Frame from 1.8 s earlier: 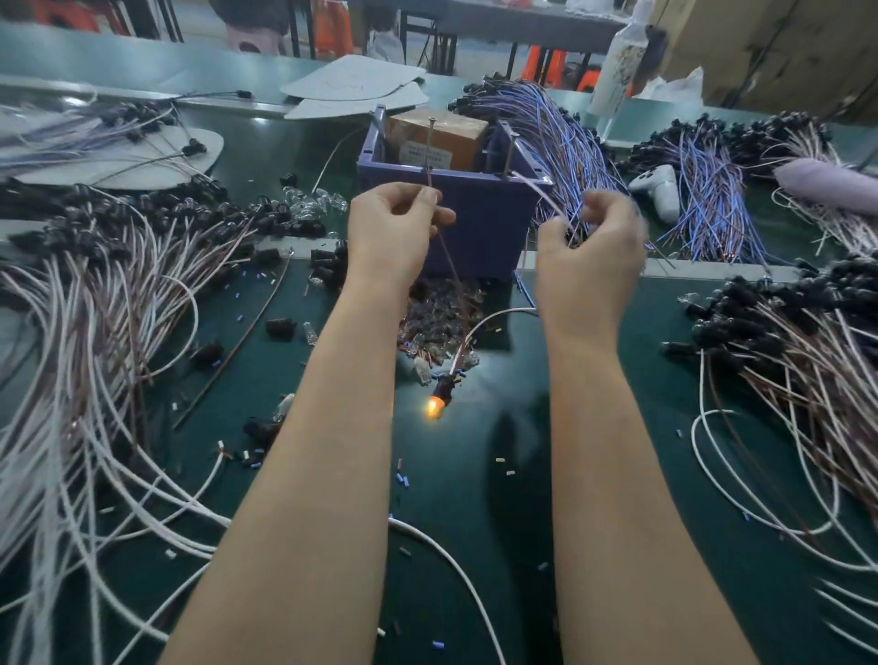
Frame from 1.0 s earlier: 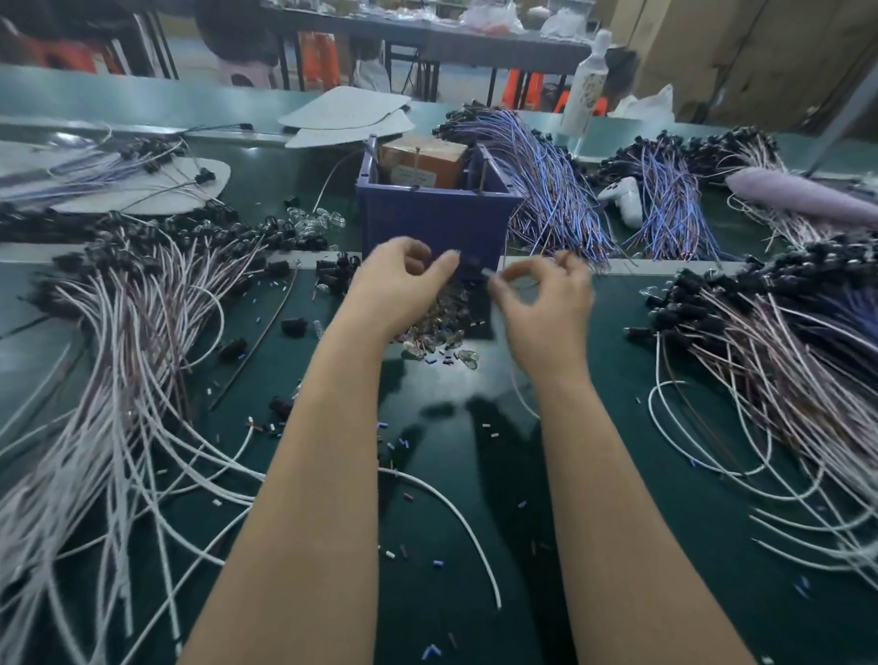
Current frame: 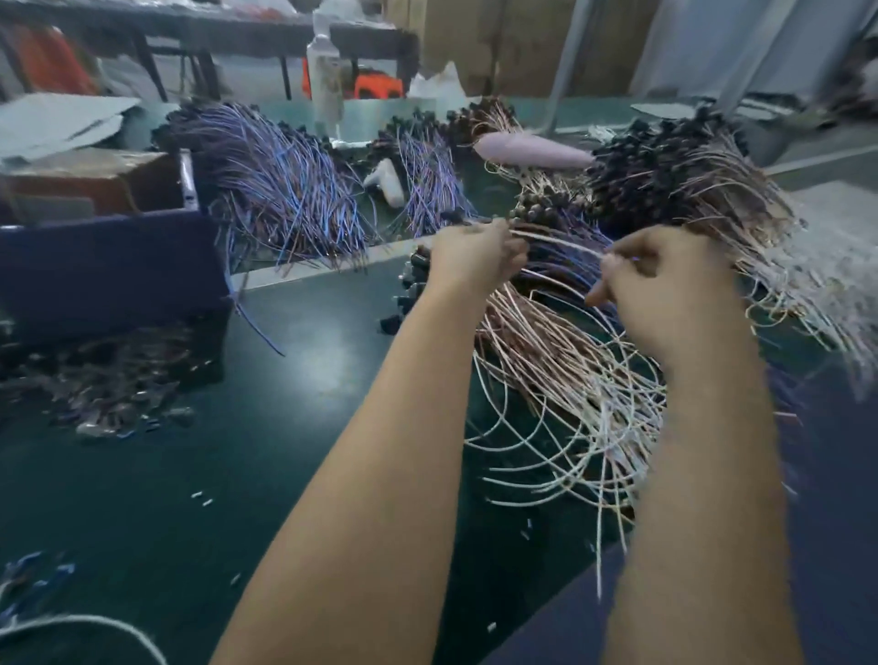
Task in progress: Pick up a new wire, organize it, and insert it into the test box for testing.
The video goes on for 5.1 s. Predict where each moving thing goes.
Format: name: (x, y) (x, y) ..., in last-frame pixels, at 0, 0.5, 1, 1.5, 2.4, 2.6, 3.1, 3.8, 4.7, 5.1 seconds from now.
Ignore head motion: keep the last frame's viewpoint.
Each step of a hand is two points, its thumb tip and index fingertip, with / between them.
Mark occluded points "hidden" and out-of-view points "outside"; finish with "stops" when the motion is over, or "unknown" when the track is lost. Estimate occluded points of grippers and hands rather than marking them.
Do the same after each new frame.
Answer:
white and brown wire with bulb socket: (560, 243) (491, 288) hidden hidden hidden hidden hidden hidden hidden hidden
white and brown wire with bulb socket: hidden hidden hidden hidden hidden outside outside outside (158, 228) (207, 228)
left hand: (501, 231)/(512, 242) (461, 275)/(469, 295) outside outside outside outside outside outside (108, 284)/(124, 292) (81, 288)/(113, 300)
right hand: (605, 252)/(594, 257) (488, 292)/(511, 269) outside outside outside outside outside outside (122, 314)/(106, 325) (152, 255)/(138, 260)

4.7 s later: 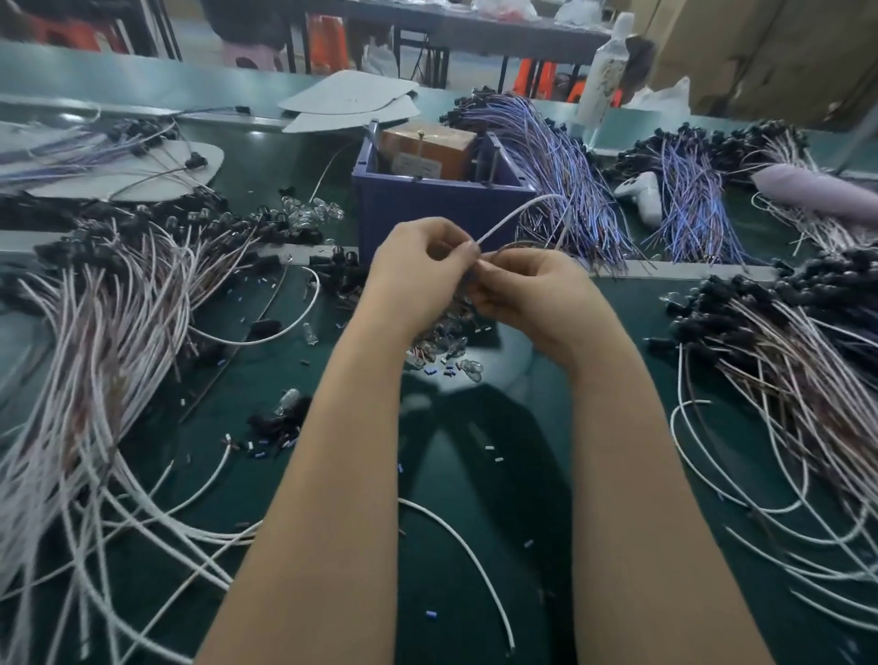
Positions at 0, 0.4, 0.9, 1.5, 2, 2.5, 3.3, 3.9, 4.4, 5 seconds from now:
white and brown wire with bulb socket: (535, 203) (571, 212) (558, 161) (629, 176) (630, 193) (621, 185) (619, 162) (644, 194) (591, 247) (503, 352)
left hand: (474, 242)/(480, 252) (451, 240)/(460, 255) (443, 240)/(452, 263) (452, 258)/(457, 270) (447, 260)/(456, 273) (447, 260)/(456, 271) (462, 268)/(469, 284) (454, 261)/(453, 263) (419, 212)/(442, 214) (397, 205)/(416, 212)
right hand: (468, 270)/(462, 276) (506, 225)/(502, 227) (469, 248)/(459, 243) (504, 235)/(503, 238) (504, 236)/(504, 240) (485, 251)/(482, 251) (481, 253)/(483, 257) (511, 224)/(521, 225) (424, 228)/(410, 228) (417, 250)/(410, 249)

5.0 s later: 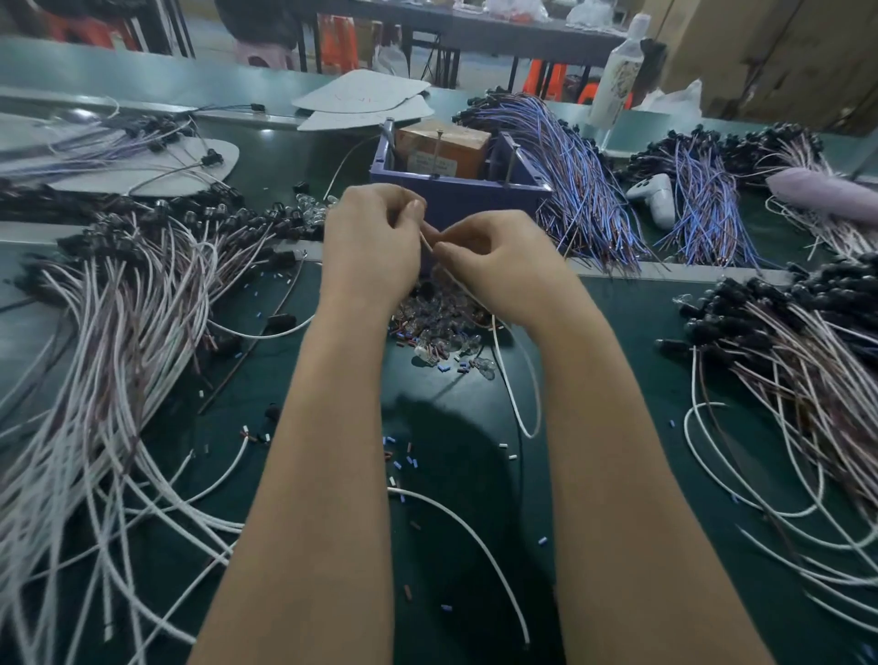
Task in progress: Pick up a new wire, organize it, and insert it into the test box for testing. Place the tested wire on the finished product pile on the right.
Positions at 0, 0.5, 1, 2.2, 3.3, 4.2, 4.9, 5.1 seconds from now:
white and brown wire with bulb socket: (519, 350) (495, 338) (487, 384) (469, 356) (514, 328) outside hidden hidden
left hand: (417, 202)/(434, 209) (444, 210)/(455, 224) (408, 215)/(432, 232) (430, 215)/(443, 220) (550, 209)/(555, 257) (851, 374)/(866, 379) (438, 216)/(445, 199) (219, 235)/(218, 211)
right hand: (435, 247)/(428, 246) (441, 232)/(435, 244) (516, 233)/(496, 243) (514, 231)/(498, 229) (575, 194)/(573, 180) outside (484, 280)/(470, 274) (306, 285)/(291, 278)

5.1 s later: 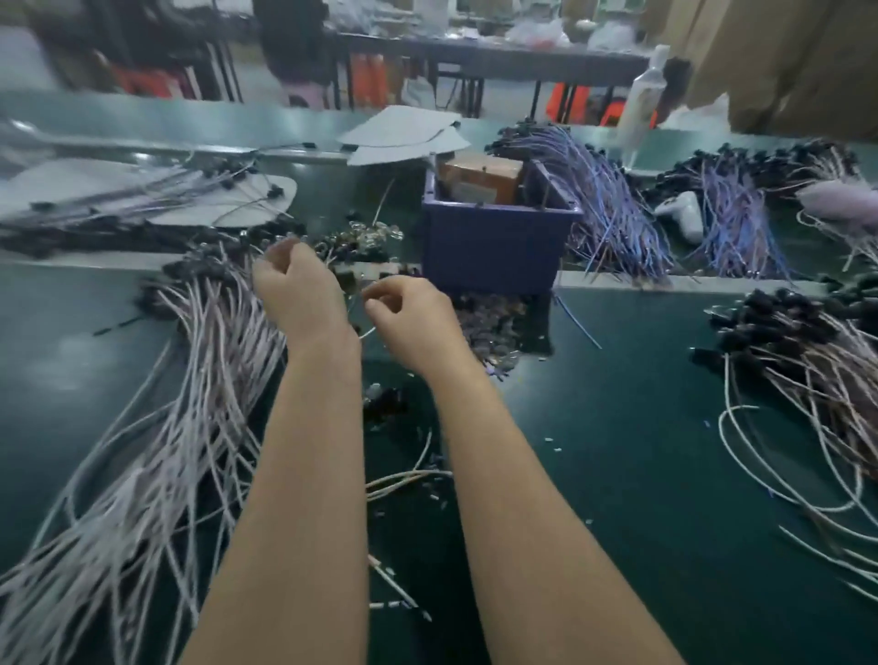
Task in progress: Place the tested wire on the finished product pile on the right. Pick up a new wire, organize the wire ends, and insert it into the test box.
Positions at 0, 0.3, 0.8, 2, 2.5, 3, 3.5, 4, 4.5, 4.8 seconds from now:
white and brown wire with bulb socket: hidden hidden (302, 309) (440, 225) (632, 246) (587, 221) (546, 197) (620, 256) (584, 259) (565, 260)
left hand: (305, 259)/(304, 240) (208, 272)/(212, 264) (266, 249)/(292, 264) (283, 234)/(261, 218) (543, 297)/(533, 325) (523, 259)/(527, 291) (526, 270)/(538, 285) (429, 270)/(430, 271) (492, 249)/(512, 251) (487, 245)/(509, 246)
right hand: (372, 299)/(358, 294) (271, 265)/(280, 276) (297, 318)/(290, 334) (508, 158)/(503, 164) (764, 204)/(770, 207) (616, 259)/(593, 264) (536, 247)/(514, 251) (664, 248)/(652, 251) (609, 250)/(610, 253) (569, 262)/(554, 278)

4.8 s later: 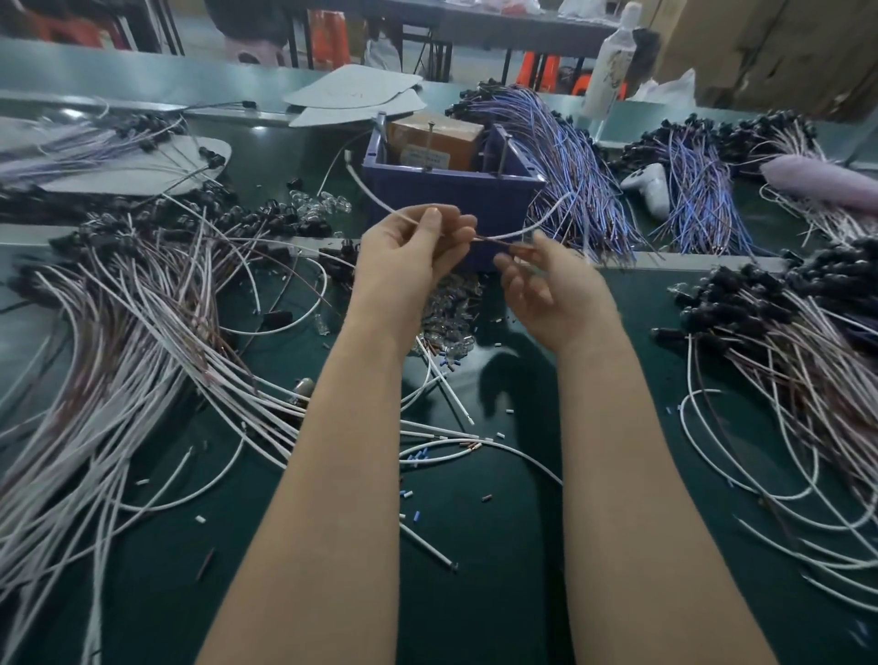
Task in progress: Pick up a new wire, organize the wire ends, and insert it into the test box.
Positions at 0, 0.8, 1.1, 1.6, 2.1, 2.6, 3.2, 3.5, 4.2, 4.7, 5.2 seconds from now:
white and brown wire with bulb socket: (521, 233) (449, 243) (487, 302) (516, 323) (474, 337) (493, 337) (455, 274) (427, 272) (442, 339) (460, 324) (462, 323)
left hand: (433, 216)/(456, 216) (373, 182)/(384, 185) (405, 211)/(426, 216) (467, 240)/(472, 257) (430, 238)/(444, 248) (404, 230)/(415, 231) (307, 197)/(320, 165) unknown
right hand: (527, 236)/(510, 254) (451, 250)/(437, 263) (511, 206)/(492, 207) (469, 225)/(466, 236) (470, 243)/(459, 289) (441, 270)/(440, 311) (476, 243)/(461, 257) (438, 291)/(436, 295) (399, 280)/(396, 309) (491, 233)/(491, 225) (485, 224)/(470, 231)

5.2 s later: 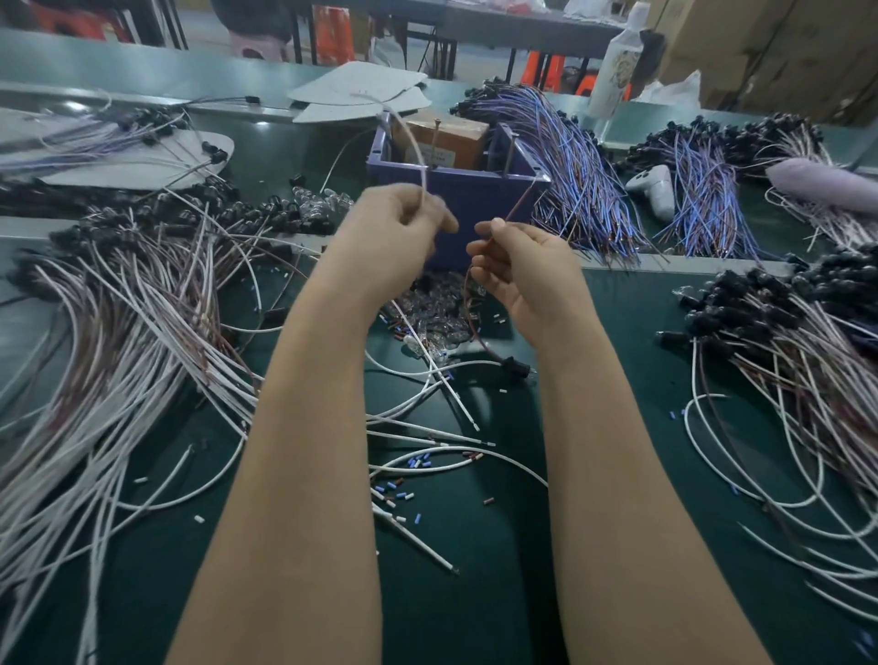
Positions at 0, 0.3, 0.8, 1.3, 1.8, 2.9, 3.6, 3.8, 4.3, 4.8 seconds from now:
left hand: (438, 193)/(455, 234) (455, 267)/(463, 301) (448, 231)/(457, 231) (401, 229)/(414, 194) (412, 229)/(425, 196) stops
right hand: (491, 223)/(476, 230) (480, 209)/(458, 222) (465, 227)/(453, 227) (494, 236)/(498, 224) (503, 232)/(523, 210) (507, 233)/(501, 213) stops

